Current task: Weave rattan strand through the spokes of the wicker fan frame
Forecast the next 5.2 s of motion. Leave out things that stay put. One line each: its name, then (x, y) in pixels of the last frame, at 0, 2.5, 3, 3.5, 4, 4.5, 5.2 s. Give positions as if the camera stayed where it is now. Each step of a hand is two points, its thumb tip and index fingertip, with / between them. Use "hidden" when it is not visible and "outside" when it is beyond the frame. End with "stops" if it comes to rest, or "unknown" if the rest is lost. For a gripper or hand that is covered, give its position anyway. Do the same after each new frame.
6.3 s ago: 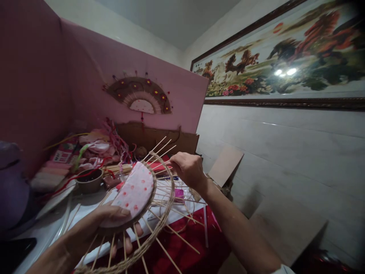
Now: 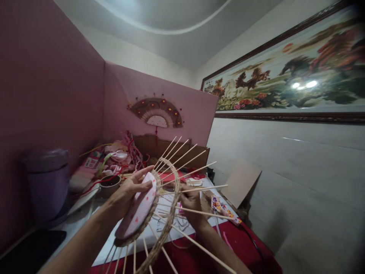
wicker fan frame with pink dotted center: (153, 209) (162, 233) (164, 237) (169, 168) (180, 165) (180, 168) (188, 166)
thin tan rattan strand: (178, 209) hidden hidden (161, 222) (152, 213) (154, 214) (155, 216)
left hand: (154, 185)/(152, 166) (160, 199)/(160, 188) (160, 188)/(159, 186) (152, 165)/(151, 163) (149, 172)/(151, 175) (147, 183)/(151, 185) (128, 176)/(139, 184)

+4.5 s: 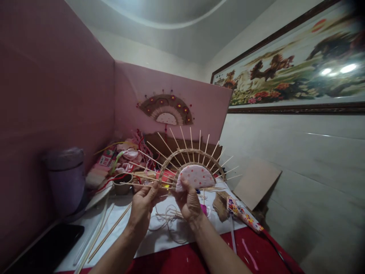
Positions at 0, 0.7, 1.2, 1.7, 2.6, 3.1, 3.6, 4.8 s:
wicker fan frame with pink dotted center: (193, 167) (201, 165) (206, 162) (206, 163) (206, 165) (209, 165) (207, 165) (204, 167)
thin tan rattan strand: (167, 215) (168, 216) (147, 206) (166, 199) (162, 212) (156, 213) (157, 213) (161, 214)
left hand: (159, 183)/(163, 185) (140, 174)/(150, 183) (141, 181)/(142, 184) (166, 199)/(166, 203) (157, 191)/(160, 197) (143, 191)/(155, 182) (162, 200)/(164, 193) (166, 199)/(165, 200)
right hand: (181, 180)/(180, 177) (191, 179)/(190, 176) (195, 177)/(197, 176) unknown

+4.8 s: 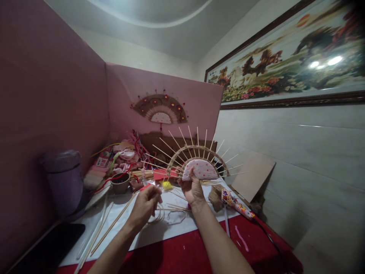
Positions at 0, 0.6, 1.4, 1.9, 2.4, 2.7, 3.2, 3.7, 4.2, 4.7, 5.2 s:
wicker fan frame with pink dotted center: (197, 162) (195, 162) (188, 161) (191, 164) (194, 167) (186, 167) (187, 166) (188, 169) (186, 168) stops
thin tan rattan strand: (158, 209) (160, 208) (151, 211) (147, 218) (149, 221) (164, 197) (161, 198) (155, 220) (152, 223) (151, 224) (154, 221)
left hand: (162, 194)/(161, 195) (161, 198)/(165, 200) (149, 186)/(150, 186) (148, 184)/(149, 186) (156, 189)/(158, 188) (165, 201)/(169, 204) (159, 201)/(165, 202) (163, 188)/(163, 188) (161, 187)/(159, 191) (158, 186)/(157, 187) (160, 187)/(160, 192)
right hand: (190, 166)/(184, 167) (185, 168)/(182, 169) (181, 171)/(179, 175) unknown

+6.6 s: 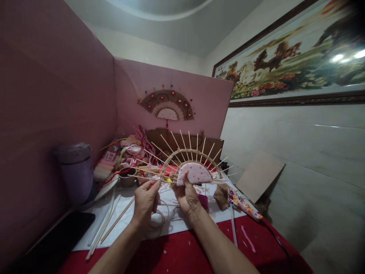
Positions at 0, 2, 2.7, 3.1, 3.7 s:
wicker fan frame with pink dotted center: (191, 165) (199, 164) (189, 163) (193, 163) (197, 161)
thin tan rattan strand: (159, 215) (158, 215) (154, 218) (154, 218) (148, 213)
left hand: (162, 180)/(162, 187) (168, 186)/(167, 187) (166, 183)/(165, 184) (161, 181)/(160, 183) (146, 172)/(139, 181)
right hand: (185, 171)/(180, 173) (182, 173)/(180, 168) (175, 178)/(171, 174) (177, 177)/(173, 171) (180, 176)/(177, 171)

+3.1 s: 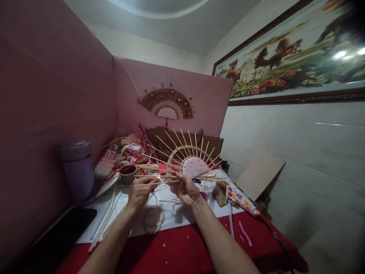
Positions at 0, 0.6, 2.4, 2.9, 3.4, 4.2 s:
wicker fan frame with pink dotted center: (192, 161) (196, 158) (194, 157) (194, 157) (185, 159) (182, 161)
thin tan rattan strand: (153, 214) (148, 209) (139, 204) (137, 205) (144, 200) (154, 193)
left hand: (160, 178)/(159, 181) (146, 169)/(139, 178) (146, 169)/(144, 166) (146, 171)/(144, 171) unknown
right hand: (176, 174)/(172, 169) (179, 173)/(177, 169) (179, 178)/(176, 174) (181, 177)/(178, 173) (175, 182)/(169, 177) (171, 186)/(163, 179)

